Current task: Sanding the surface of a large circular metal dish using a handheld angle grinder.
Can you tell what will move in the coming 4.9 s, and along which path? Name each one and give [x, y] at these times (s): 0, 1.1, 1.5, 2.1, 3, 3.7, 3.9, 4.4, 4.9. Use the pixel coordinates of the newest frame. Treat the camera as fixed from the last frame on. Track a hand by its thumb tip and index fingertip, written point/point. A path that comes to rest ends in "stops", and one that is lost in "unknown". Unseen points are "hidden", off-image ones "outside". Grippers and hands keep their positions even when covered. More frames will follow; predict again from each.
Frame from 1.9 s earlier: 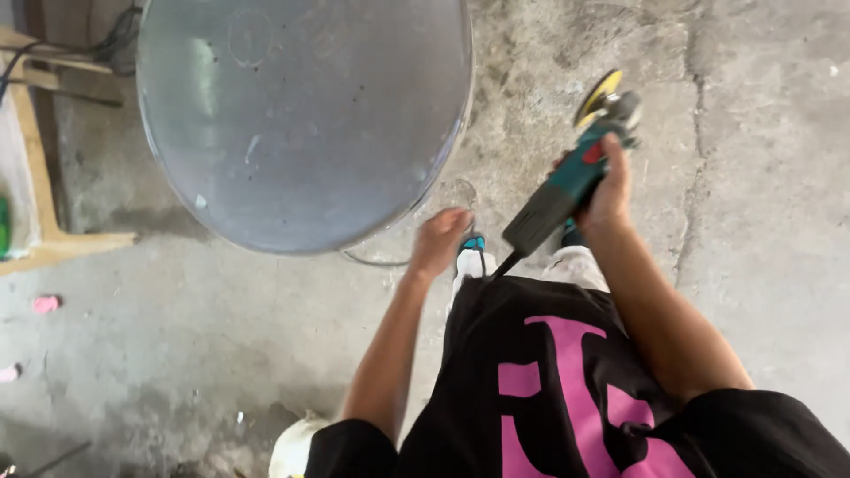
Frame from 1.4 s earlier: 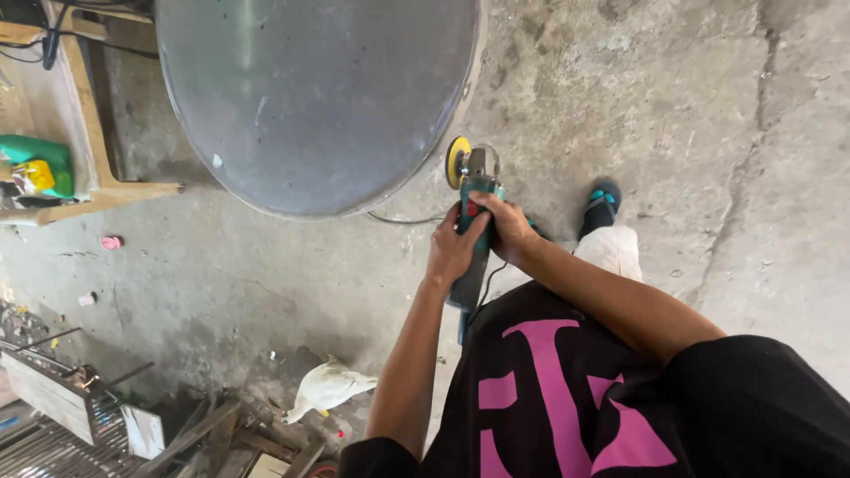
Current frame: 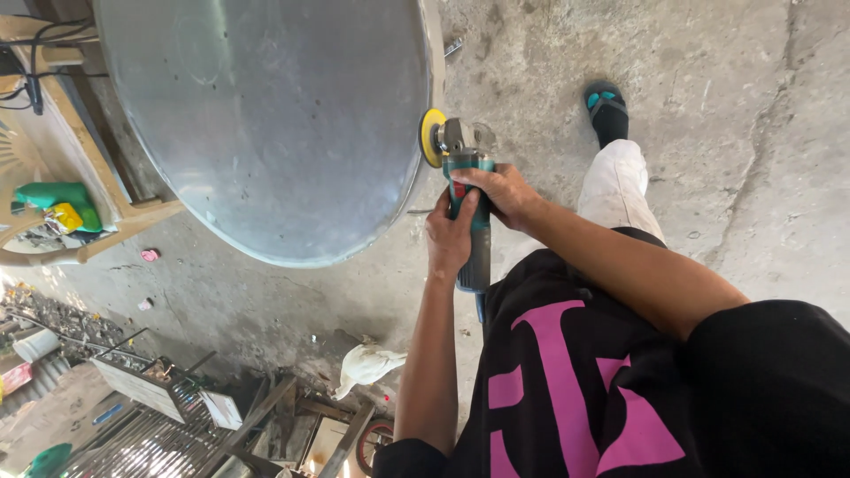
teal angle grinder with yellow sanding disc: [467, 199] [465, 205] [471, 171] [475, 122] [478, 159] [482, 145] [478, 179] [476, 166] [477, 153]
left hand: [474, 193]/[462, 181] [472, 198]/[461, 189] [477, 164]/[471, 158] [481, 110]/[474, 108] [483, 145]/[470, 139] [485, 129]/[474, 124] [480, 169]/[469, 159] [480, 153]/[472, 149] [480, 136]/[470, 133]
right hand: [458, 173]/[458, 176] [455, 177]/[454, 181] [459, 143]/[460, 149] [460, 91]/[462, 100] [461, 125]/[462, 135] [465, 107]/[465, 113] [461, 150]/[462, 154] [460, 132]/[462, 142] [457, 118]/[462, 127]

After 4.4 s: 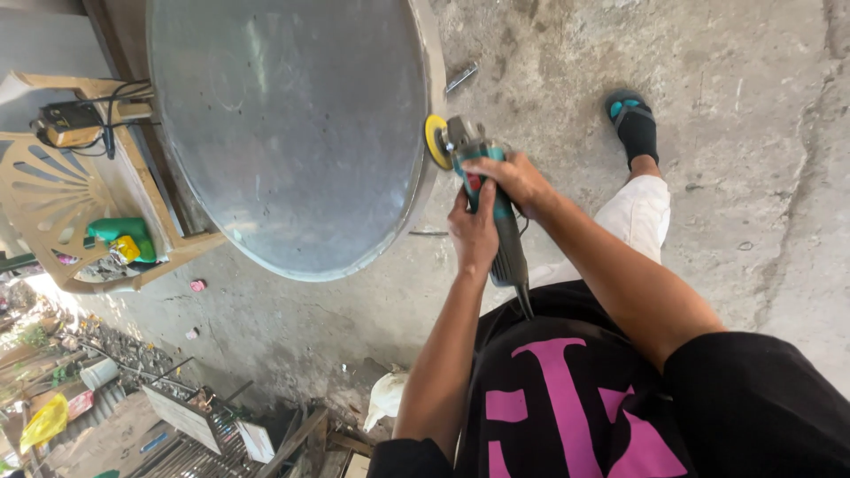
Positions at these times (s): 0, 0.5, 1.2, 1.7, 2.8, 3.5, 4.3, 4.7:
teal angle grinder with yellow sanding disc: [486, 194] [487, 182] [481, 161] [461, 229] [467, 209] [486, 153] [485, 180] [487, 245]
left hand: [489, 182]/[482, 178] [489, 167]/[481, 163] [484, 151]/[479, 149] [471, 223]/[460, 212] [476, 201]/[465, 193] [495, 141]/[481, 139] [492, 171]/[481, 169] [498, 245]/[488, 231]
right hand: [470, 163]/[473, 172] [467, 151]/[473, 158] [465, 129]/[469, 140] [455, 200]/[455, 209] [464, 181]/[458, 189] [477, 118]/[473, 129] [479, 161]/[471, 148] [489, 212]/[482, 216]

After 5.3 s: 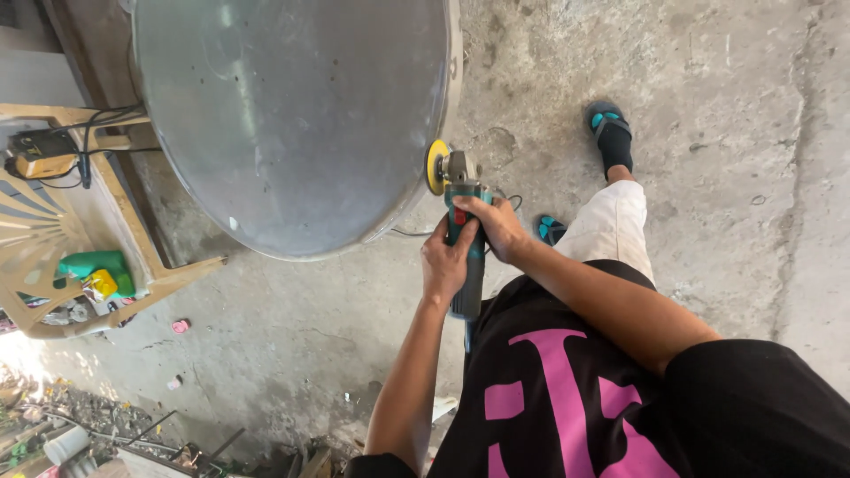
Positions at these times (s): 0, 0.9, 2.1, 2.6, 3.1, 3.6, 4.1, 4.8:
teal angle grinder with yellow sanding disc: [465, 228] [464, 237] [461, 204] [466, 184] [466, 197] [454, 230] [466, 204] [467, 220]
left hand: [474, 220]/[463, 210] [473, 230]/[462, 223] [469, 197]/[458, 193] [473, 173]/[465, 171] [474, 190]/[465, 185] [461, 223]/[448, 214] [477, 195]/[464, 191] [476, 215]/[463, 210]
right hand: [460, 197]/[459, 206] [461, 208]/[460, 218] [455, 174]/[455, 189] [458, 152]/[458, 167] [463, 168]/[462, 179] [449, 203]/[448, 215] [467, 167]/[461, 179] [464, 191]/[460, 205]

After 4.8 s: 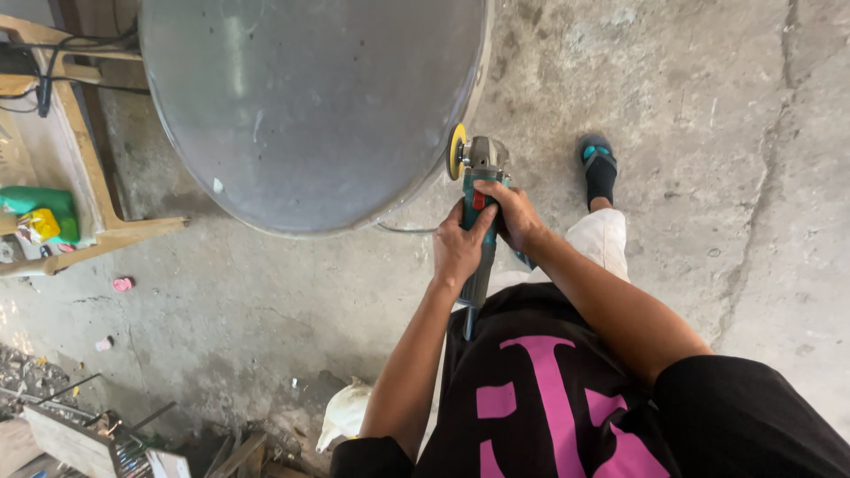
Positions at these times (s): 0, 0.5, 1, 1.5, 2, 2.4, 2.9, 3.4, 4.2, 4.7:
teal angle grinder with yellow sanding disc: [482, 214] [476, 216] [444, 244] [382, 212] [360, 147] [360, 140] [367, 134] [373, 137] [405, 213] [400, 213]
left hand: [494, 209]/[479, 203] [491, 206]/[476, 199] [458, 235]/[442, 225] [385, 200]/[381, 197] [359, 132]/[360, 138] [358, 124]/[361, 133] [363, 119]/[366, 125] [370, 126]/[373, 141] [405, 202]/[400, 204] [400, 206]/[396, 206]
right hand: [484, 184]/[477, 199] [479, 185]/[473, 198] [450, 208]/[443, 218] [376, 178]/[378, 195] [343, 113]/[353, 133] [340, 106]/[349, 125] [347, 103]/[357, 122] [349, 115]/[363, 133] [390, 188]/[396, 200] [383, 192]/[390, 204]

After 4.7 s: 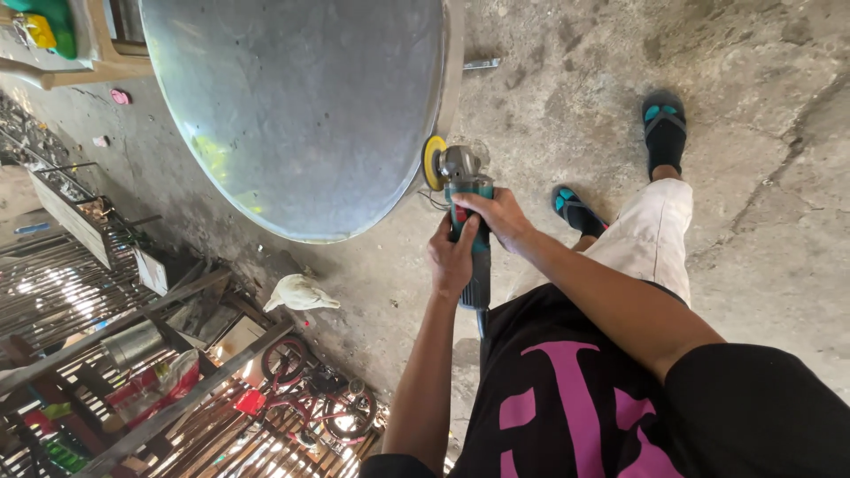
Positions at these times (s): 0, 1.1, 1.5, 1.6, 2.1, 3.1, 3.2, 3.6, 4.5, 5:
teal angle grinder with yellow sanding disc: [470, 223] [476, 218] [474, 198] [476, 187] [483, 143] [479, 188] [472, 201] [466, 208] [459, 225] [463, 222]
left hand: [475, 219]/[464, 207] [482, 214]/[472, 201] [479, 195]/[470, 185] [480, 189]/[472, 180] [489, 144]/[480, 138] [484, 189]/[476, 179] [478, 201]/[471, 191] [472, 204]/[466, 194] [465, 221]/[458, 208] [469, 218]/[462, 206]
right hand: [459, 198]/[460, 207] [468, 195]/[469, 198] [466, 176]/[467, 182] [467, 167]/[469, 174] [475, 120]/[476, 128] [473, 162]/[473, 169] [467, 176]/[467, 180] [460, 181]/[460, 187] [451, 200]/[450, 204] [456, 197]/[456, 203]

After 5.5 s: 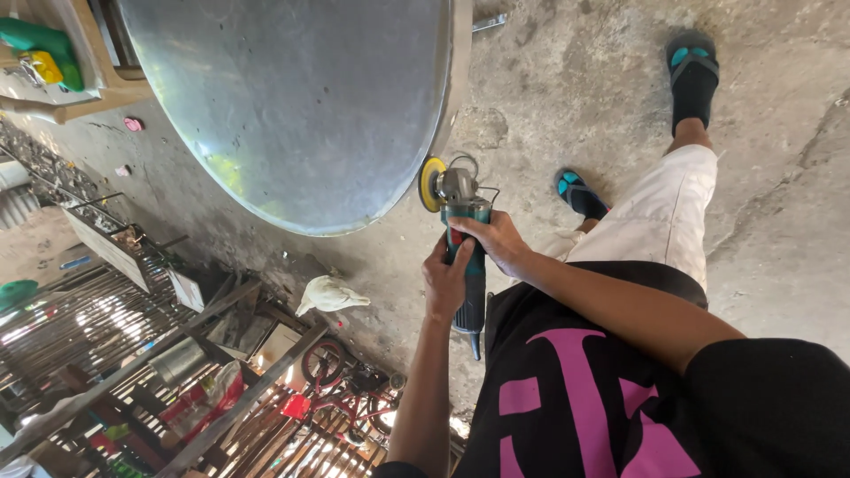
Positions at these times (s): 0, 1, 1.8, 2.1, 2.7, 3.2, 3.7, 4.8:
teal angle grinder with yellow sanding disc: [465, 244] [473, 225] [474, 208] [466, 250] [470, 197] [469, 223] [464, 225] [450, 241]
left hand: [469, 241]/[462, 227] [477, 223]/[469, 211] [476, 207]/[472, 199] [468, 242]/[463, 234] [471, 193]/[467, 188] [469, 219]/[465, 210] [466, 221]/[457, 209] [451, 242]/[439, 226]
right hand: [455, 220]/[456, 226] [463, 201]/[463, 205] [462, 186]/[465, 193] [452, 226]/[457, 231] [457, 173]/[461, 183] [455, 204]/[457, 207] [456, 198]/[460, 204] [444, 217]/[444, 219]

